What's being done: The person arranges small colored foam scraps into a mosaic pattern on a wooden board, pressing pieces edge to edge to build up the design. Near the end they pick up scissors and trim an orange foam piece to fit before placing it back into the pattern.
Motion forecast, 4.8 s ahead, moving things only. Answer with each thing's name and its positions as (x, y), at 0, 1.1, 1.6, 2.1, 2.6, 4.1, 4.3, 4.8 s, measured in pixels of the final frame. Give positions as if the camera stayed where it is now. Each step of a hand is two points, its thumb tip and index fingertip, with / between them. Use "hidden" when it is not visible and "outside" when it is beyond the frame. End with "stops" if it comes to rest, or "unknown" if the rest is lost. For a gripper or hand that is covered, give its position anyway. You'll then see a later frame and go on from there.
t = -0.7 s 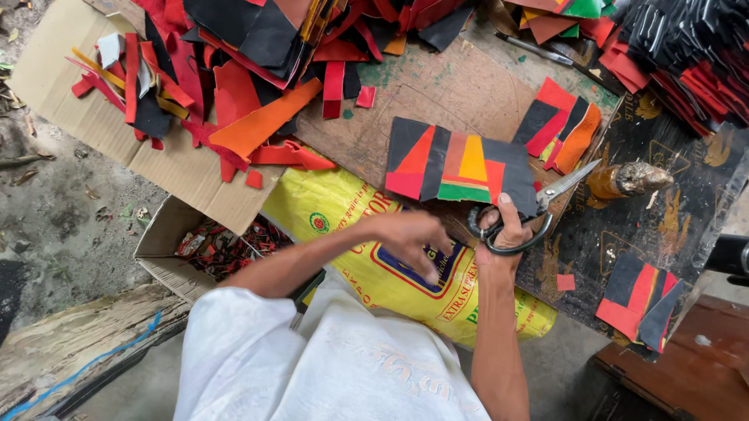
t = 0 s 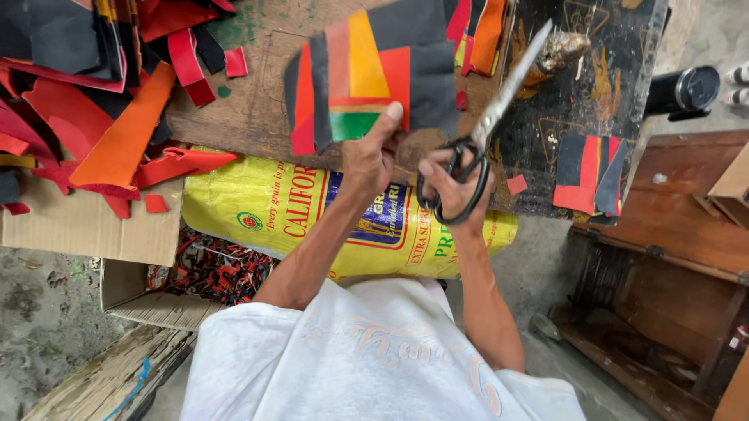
large multicolored patchwork panel with yellow and green pieces: (369, 74) (353, 64) (355, 67) (363, 88) (364, 102) hidden outside outside
black-handled scissors: (477, 143) (429, 179) (429, 182) (433, 183) (431, 192) (476, 154) (480, 130) (488, 151)
thin black trimming strip: hidden hidden hidden hidden hidden (400, 131) (400, 131) (386, 144)
left hand: (396, 110)/(389, 106) (386, 109)/(379, 127) (388, 110)/(401, 101) (392, 134)/(391, 130) (391, 153)/(389, 156) unknown
right hand: (425, 164)/(429, 167) (403, 200)/(408, 202) (411, 203)/(410, 212) (409, 193)/(409, 200) (409, 194)/(409, 208) (477, 158)/(486, 153) (465, 128)/(467, 112) (400, 153)/(390, 137)

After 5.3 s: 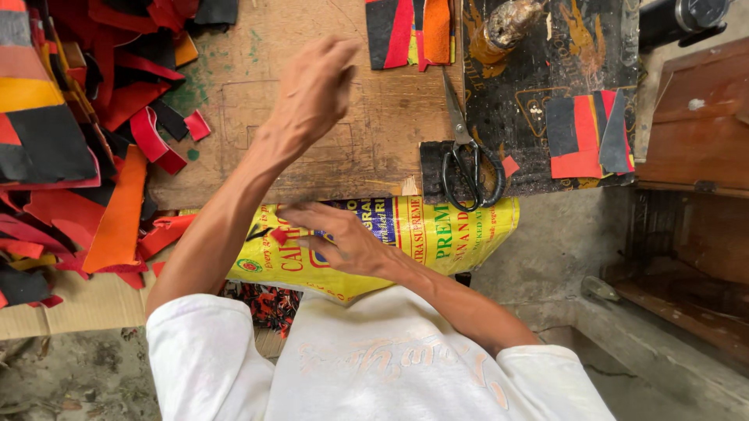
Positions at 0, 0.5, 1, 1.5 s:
small red, black and orange patchwork panel: (410, 28) (402, 16) (380, 13) (343, 84)
left hand: (350, 70)/(356, 47) (442, 52)/(445, 22) (410, 44)/(416, 12) (342, 112)/(345, 71)
right hand: (313, 233)/(300, 217) (451, 143)/(466, 120) (461, 143)/(474, 121) (375, 147)/(375, 113)

